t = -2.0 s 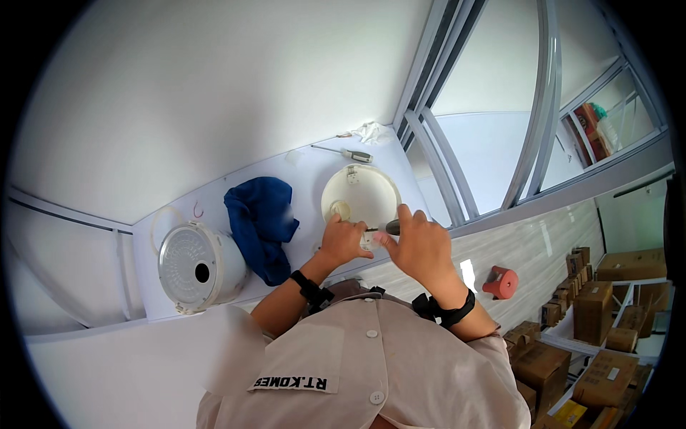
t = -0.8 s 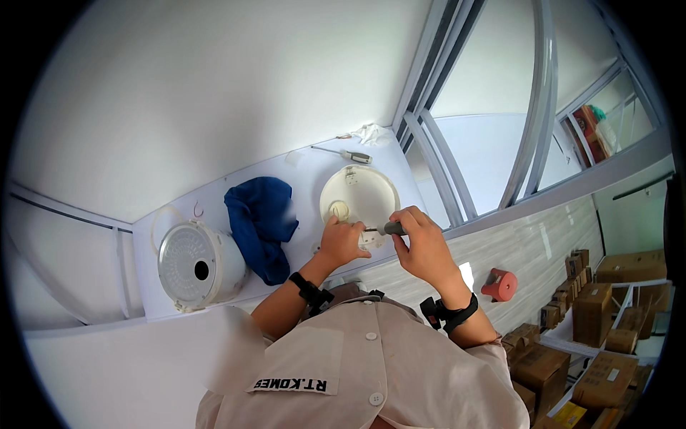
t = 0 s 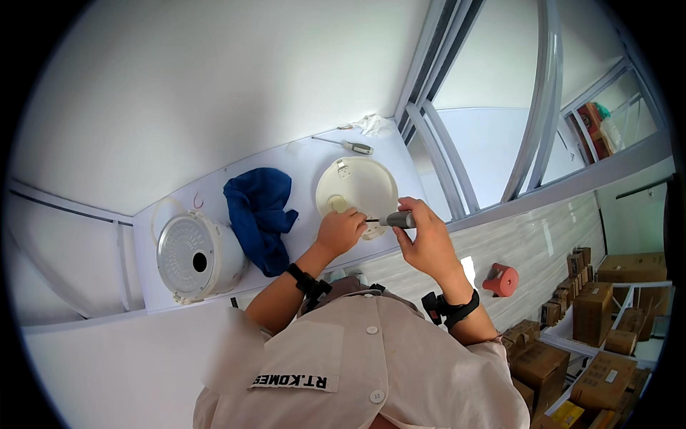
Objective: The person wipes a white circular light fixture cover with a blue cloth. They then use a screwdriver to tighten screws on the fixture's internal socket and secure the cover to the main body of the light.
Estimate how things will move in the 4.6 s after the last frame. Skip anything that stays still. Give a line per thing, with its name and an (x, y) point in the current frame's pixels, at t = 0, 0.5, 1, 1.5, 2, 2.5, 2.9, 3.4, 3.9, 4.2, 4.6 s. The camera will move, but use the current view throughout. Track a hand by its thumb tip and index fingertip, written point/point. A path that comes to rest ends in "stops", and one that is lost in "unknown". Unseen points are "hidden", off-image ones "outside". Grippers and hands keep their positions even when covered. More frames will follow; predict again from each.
gray-handled screwdriver with black shaft: (393, 220) (393, 218) (395, 217) (393, 216) (367, 215) (360, 218) (376, 220) (377, 232) (320, 258) (252, 295) (201, 308)
left hand: (364, 226)/(363, 221) (368, 224)/(363, 222) (363, 222)/(356, 222) (354, 223)/(348, 223) (327, 232)/(325, 231) (320, 242)/(318, 239) (330, 241)/(328, 237) (331, 250)/(329, 246) (293, 277)/(286, 275) (249, 304)/(242, 303) (214, 294)/(207, 288)
right hand: (398, 228)/(399, 206) (397, 228)/(396, 205) (402, 225)/(402, 205) (400, 224)/(401, 205) (376, 223)/(374, 206) (369, 224)/(367, 207) (383, 225)/(388, 204) (384, 239)/(400, 210) (330, 267)/(357, 212) (246, 306)/(279, 244) (197, 313)/(214, 278)

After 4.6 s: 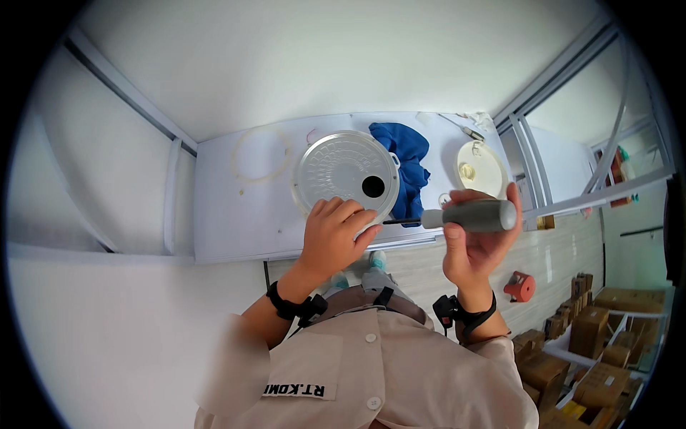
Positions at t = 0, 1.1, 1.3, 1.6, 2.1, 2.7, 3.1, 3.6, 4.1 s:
gray-handled screwdriver with black shaft: (453, 217) (414, 202) (414, 191) (405, 192) stops
right hand: (440, 225)/(508, 179) (386, 214)/(436, 168) (389, 196)/(444, 156) (383, 197)/(423, 155) (402, 200)/(421, 155) (399, 202)/(413, 161) (403, 201)/(422, 161) (405, 197)/(424, 156) (403, 201)/(419, 156)

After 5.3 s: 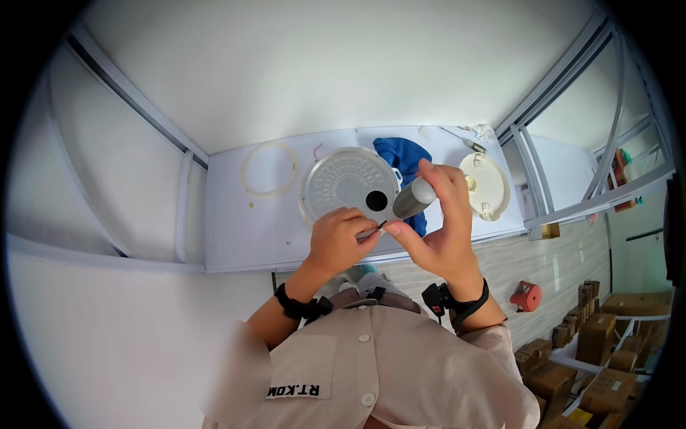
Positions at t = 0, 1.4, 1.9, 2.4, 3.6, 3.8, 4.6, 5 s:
gray-handled screwdriver with black shaft: (405, 204) (446, 190) (447, 193) (422, 199) (391, 213) (385, 217) (364, 215) (353, 219)
white round fixture body with metal plate: (349, 191) (350, 191) (346, 192) (331, 197) stops
left hand: (376, 232)/(374, 229) (373, 237)/(372, 224) (358, 243)/(363, 232) (316, 244)/(323, 238) (357, 247)/(354, 237) (350, 243)/(346, 233) stops
right hand: (399, 212)/(426, 155) (453, 199)/(493, 162) (455, 202)/(496, 166) (426, 210)/(463, 167) (392, 223)/(421, 183) (388, 227)/(415, 187) (354, 227)/(372, 187) (349, 227)/(353, 190)

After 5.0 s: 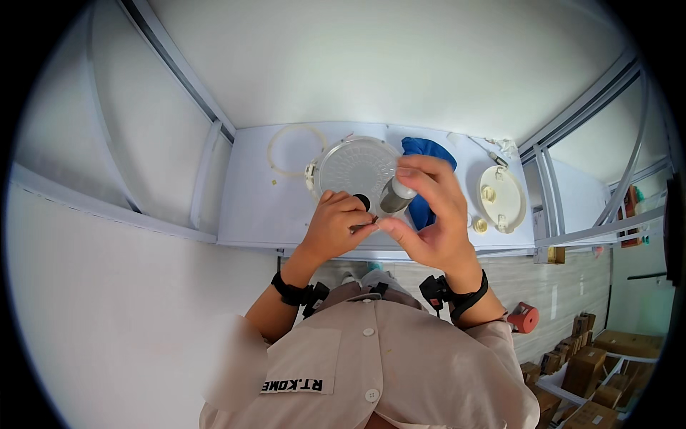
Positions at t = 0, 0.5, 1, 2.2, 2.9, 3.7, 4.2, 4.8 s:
gray-handled screwdriver with black shaft: (393, 199) (399, 202) (406, 204) (398, 201) (397, 194) (397, 187) (399, 181) (424, 169)
left hand: (372, 227)/(370, 222) (374, 226)/(371, 222) (373, 227)/(369, 223) (371, 225)/(369, 220) (371, 227)/(370, 221) (374, 225)/(368, 222) (375, 225)/(367, 223) (383, 217)/(375, 215)
right hand: (386, 208)/(399, 170) (397, 207)/(402, 176) (409, 211)/(405, 180) (397, 209)/(401, 176) (391, 199)/(401, 163) (391, 196)/(403, 143) (393, 192)/(409, 131) (418, 181)/(444, 129)

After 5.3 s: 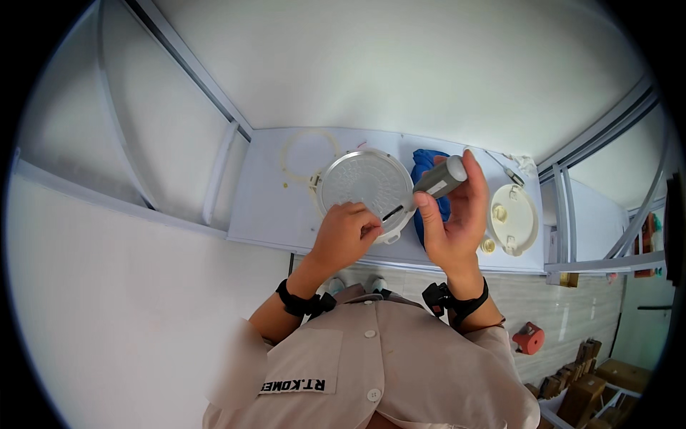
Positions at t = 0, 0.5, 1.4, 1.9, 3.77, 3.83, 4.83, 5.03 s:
gray-handled screwdriver with black shaft: (428, 189) (436, 184) (426, 186) (398, 193) (378, 207) (380, 205) (382, 199) (372, 212)
left hand: (379, 232)/(373, 229) (383, 240)/(380, 227) (365, 243)/(373, 234) (356, 239)/(356, 225) (374, 237)/(370, 232) stops
right hand: (416, 197)/(456, 150) (424, 191)/(466, 148) (415, 194)/(453, 148) (389, 205)/(418, 157) (371, 221)/(373, 185) (373, 217)/(376, 180) (379, 212)/(379, 175) (376, 214)/(371, 179)

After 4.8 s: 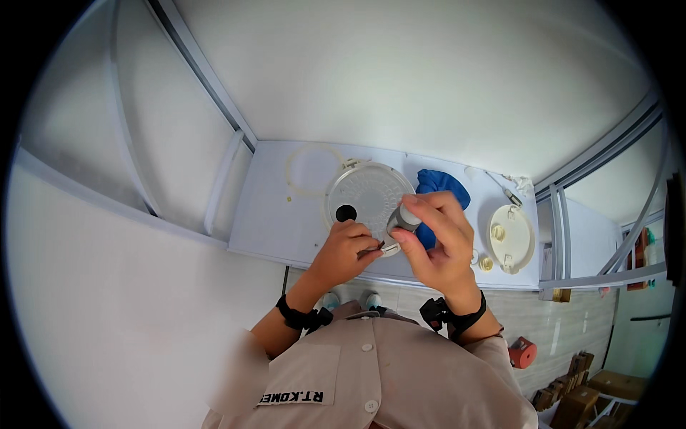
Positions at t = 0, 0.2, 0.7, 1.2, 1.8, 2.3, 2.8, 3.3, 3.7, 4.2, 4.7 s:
gray-handled screwdriver with black shaft: (400, 222) (391, 235) (399, 228) (397, 229) (402, 224) (395, 226) (399, 221) (411, 221) (419, 211) (416, 225) (449, 226)
right hand: (395, 234)/(399, 199) (393, 236)/(393, 203) (396, 239)/(400, 205) (389, 238)/(396, 200) (396, 238)/(399, 202) (395, 235)/(396, 192) (394, 235)/(403, 189) (406, 234)/(420, 192) (413, 226)/(431, 176) (400, 238)/(435, 174) (432, 233)/(497, 191)

